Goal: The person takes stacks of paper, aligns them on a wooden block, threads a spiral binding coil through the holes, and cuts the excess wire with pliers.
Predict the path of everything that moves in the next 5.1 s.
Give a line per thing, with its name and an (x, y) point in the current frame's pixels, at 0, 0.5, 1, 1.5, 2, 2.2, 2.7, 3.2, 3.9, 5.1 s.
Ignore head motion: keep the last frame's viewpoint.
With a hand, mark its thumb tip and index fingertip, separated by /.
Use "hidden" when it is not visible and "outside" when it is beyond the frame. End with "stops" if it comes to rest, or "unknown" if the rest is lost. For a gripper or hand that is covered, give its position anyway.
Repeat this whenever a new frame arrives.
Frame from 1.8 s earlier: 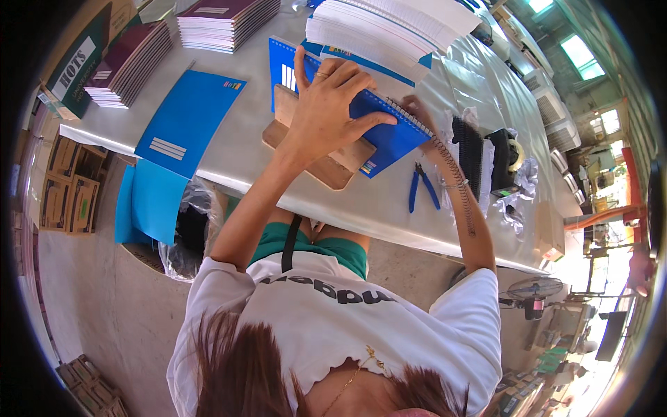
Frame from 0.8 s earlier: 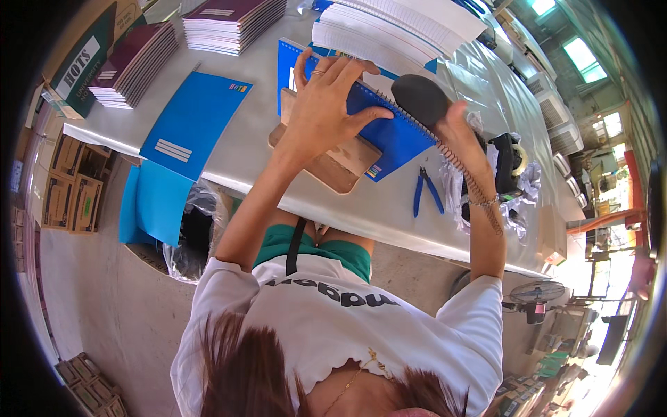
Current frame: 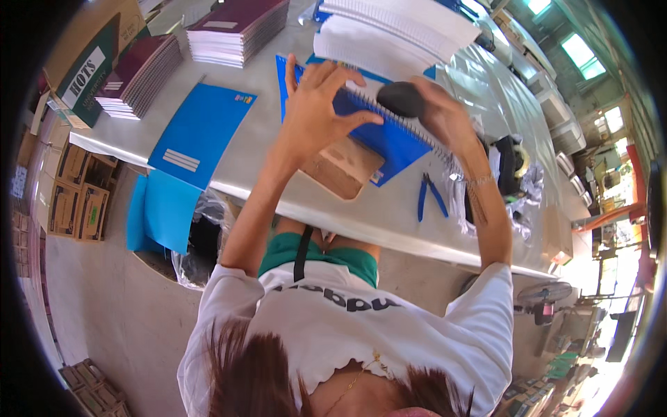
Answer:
dark blue notebook: (360, 123) (355, 125) (347, 119) (352, 117) (345, 119) (355, 125) (353, 126) (353, 126) (341, 126) (373, 134)
black rubber coil-spinning tool: (401, 99) (384, 106) (366, 92) (370, 84) (355, 87) (364, 77) (364, 95) (349, 51) (330, 52) (400, 129)
blue-handled cutting pliers: (429, 193) (429, 193) (429, 193) (429, 193) (429, 193) (429, 193) (429, 193) (429, 193) (429, 193) (366, 187)
black spiral coil: (417, 132) (412, 133) (401, 127) (395, 120) (389, 124) (386, 121) (380, 132) (377, 116) (354, 112) (379, 123)
left hand: (375, 121)/(358, 88) (364, 118)/(352, 72) (334, 98)/(307, 55) (318, 85)/(285, 44) (313, 81)/(293, 51) (314, 87)/(297, 58) (307, 77)/(304, 60) (298, 78)/(292, 55) (295, 79)/(288, 52) (316, 113)/(314, 98)
right hand: (414, 89)/(395, 90) (374, 100)/(371, 104) (374, 81)/(358, 78) (382, 57)/(360, 60) (358, 71)/(348, 76) (360, 64)/(348, 72) (339, 69)/(339, 76) (339, 36)/(326, 59) (334, 27)/(319, 63) (361, 187)/(383, 162)

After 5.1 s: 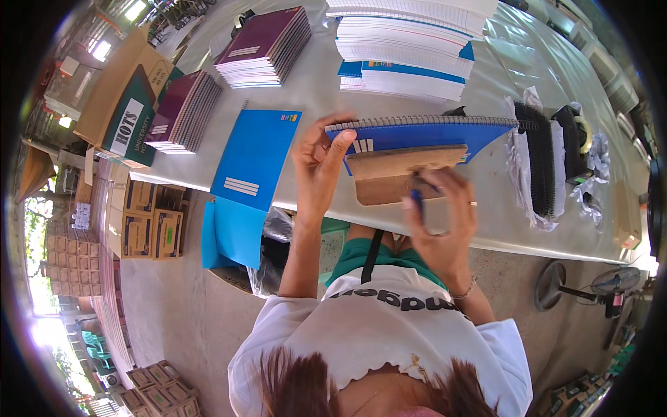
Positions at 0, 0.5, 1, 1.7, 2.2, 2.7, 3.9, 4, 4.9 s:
dark blue notebook: (417, 138) (422, 138) (412, 143) (226, 125) (269, 153) (268, 156) (260, 153) (261, 152) (256, 154)
blue-handled cutting pliers: (417, 198) (349, 175) (428, 195) (490, 185) (491, 187) (492, 188) (491, 185) (491, 184) (491, 194)
black spiral coil: (425, 120) (422, 123) (417, 132) (252, 115) (295, 157) (291, 162) (285, 160) stops
left hand: (352, 129)/(348, 111) (346, 144)/(352, 128) (351, 143)/(352, 125) (166, 51)/(172, 34) (259, 160)/(252, 147) (235, 166)/(221, 158) (219, 163)/(218, 157) (220, 162)/(218, 156) (245, 64)/(242, 49)
right hand: (414, 197)/(431, 168) (348, 182)/(354, 153) (417, 195)/(425, 173) (485, 187)/(491, 175) (486, 187)/(491, 176) (486, 187)/(491, 175) (486, 184)/(491, 173) (488, 180)/(494, 168) (461, 386)/(447, 414)

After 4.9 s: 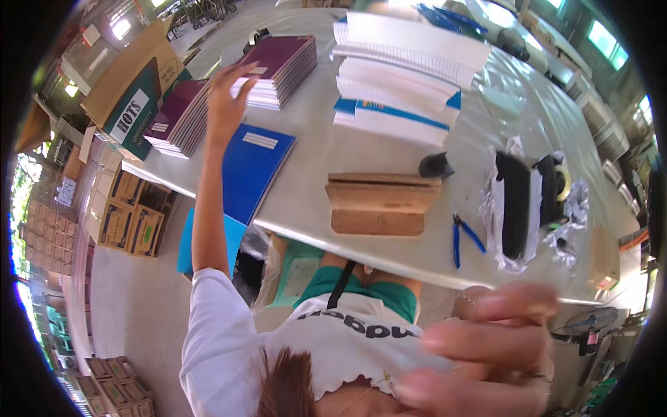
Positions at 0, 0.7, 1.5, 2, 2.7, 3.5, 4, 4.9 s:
green notebook: hidden (421, 6) outside (502, 120) (381, 172) (385, 148) (372, 147) (374, 145)
black spiral coil: hidden hidden hidden hidden hidden hidden (497, 167) (477, 180)
bunch of spare blue pliers: (448, 19) (452, 19) (469, 26) (469, 26) (469, 26) (469, 26) hidden hidden
left hand: (258, 81)/(258, 65) (428, 36)/(427, 24) unknown
right hand: (405, 387)/(386, 400) (474, 21)/(472, 14) (505, 7)/outside (501, 163)/(508, 147) (437, 209)/(439, 189) (550, 196)/(549, 191) (499, 178)/(497, 159) (477, 185)/(475, 170)

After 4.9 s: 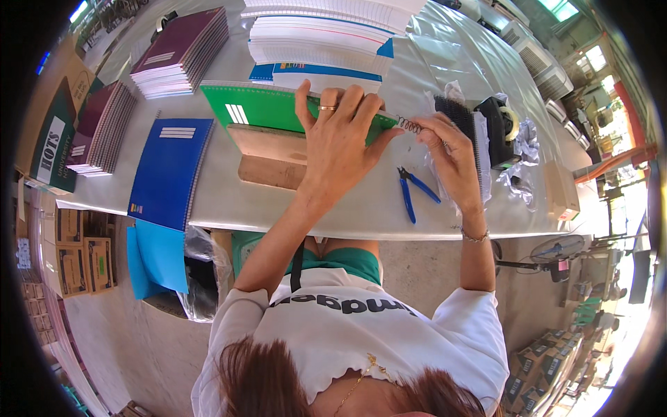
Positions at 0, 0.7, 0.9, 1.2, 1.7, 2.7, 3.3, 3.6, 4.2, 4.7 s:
green notebook: (292, 113) (280, 114) (271, 117) (273, 114) (274, 113) (271, 121) (265, 120) (273, 127) (302, 136) (305, 134)
black rubber coil-spinning tool: hidden (376, 121) (363, 119) (365, 118) (408, 124) (388, 127) (374, 123) (372, 134) (373, 100) (340, 109)
black spiral coil: (417, 130) (420, 208) (413, 187) (429, 194) (428, 186) (413, 164) (417, 166) (404, 165) (396, 149) (406, 147)
left hand: (396, 130)/(379, 108) (378, 175)/(387, 157) (374, 175)/(384, 157) (378, 170)/(386, 153) (386, 168)/(389, 145) (376, 154)/(350, 106) (372, 158)/(349, 96) (357, 153)/(327, 91) (344, 143)/(309, 108) (337, 133)/(304, 98)
right hand: (418, 136)/(413, 120) (374, 138)/(375, 118) (371, 150)/(375, 127) (365, 154)/(369, 134) (435, 102)/(396, 100) (389, 142)/(376, 113) (369, 129)/(360, 117) (383, 119)/(351, 113) (372, 91)/(354, 95) (354, 103)/(337, 109)

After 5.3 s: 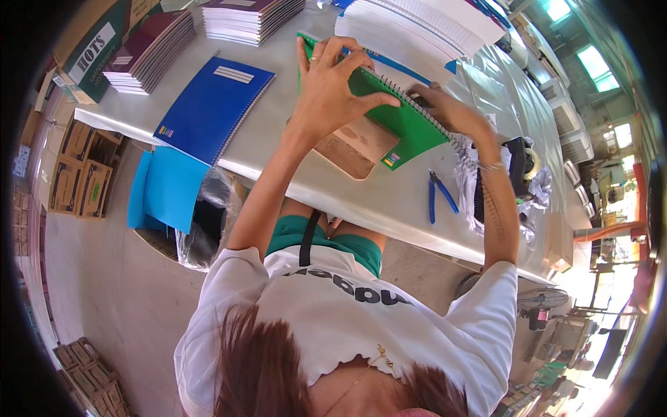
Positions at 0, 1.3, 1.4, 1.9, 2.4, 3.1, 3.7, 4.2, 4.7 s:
green notebook: (377, 106) (384, 108) (379, 104) (379, 104) (384, 103) (365, 103) stops
black rubber coil-spinning tool: (420, 98) (401, 82) (401, 68) (388, 75) (401, 52) (375, 72) (353, 56) (376, 45) (358, 43)
black spiral coil: (446, 132) (443, 128) (439, 124) (433, 122) (432, 110) (408, 125) (398, 121) (404, 110) (394, 106)
left hand: (389, 102)/(369, 72) (391, 104)/(372, 71) (386, 101)/(366, 70) (367, 79)/(342, 32) (360, 79)/(339, 38) (333, 62)/(318, 31) (311, 58)/(304, 33) (317, 56)/(309, 30) (315, 55)/(308, 29)
right hand: (412, 97)/(407, 90) (405, 75)/(393, 72) (401, 72)/(386, 70) (391, 71)/(382, 75) (407, 42)/(386, 53) (364, 60)/(366, 70) (334, 47)/(352, 59) (366, 18)/(342, 41) (331, 40)/(347, 63)

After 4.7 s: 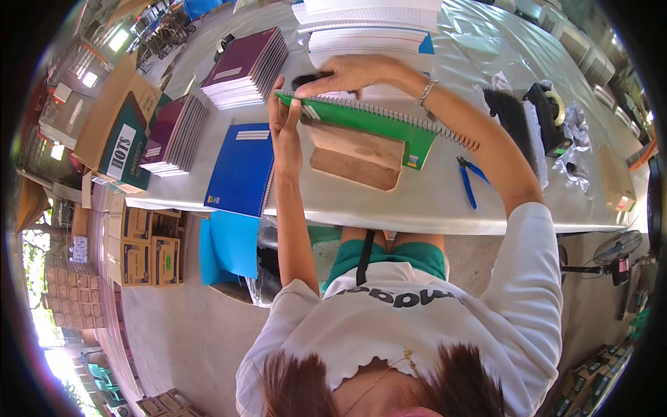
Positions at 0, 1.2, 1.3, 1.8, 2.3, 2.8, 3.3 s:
green notebook: (363, 121) (379, 128) (380, 127) (381, 123) (381, 124) (376, 125) (251, 117)
black rubber coil-spinning tool: (310, 82) (418, 105) stops
blue-handled cutting pliers: (468, 177) (464, 172) (469, 180) (316, 156) (307, 156) (385, 191) (465, 172)
left hand: (299, 100)/(285, 79) (314, 132)/(308, 121) (313, 130)/(309, 120) (311, 129)/(309, 115) (306, 138)/(307, 122) (313, 136)/(312, 120) (164, 137)/(162, 131)
right hand: (298, 85)/(331, 92) (465, 175)/(472, 155) (465, 183)/(474, 165) (327, 169)/(329, 141) (312, 168)/(317, 143) (391, 187)/(390, 171) (467, 170)/(466, 158)

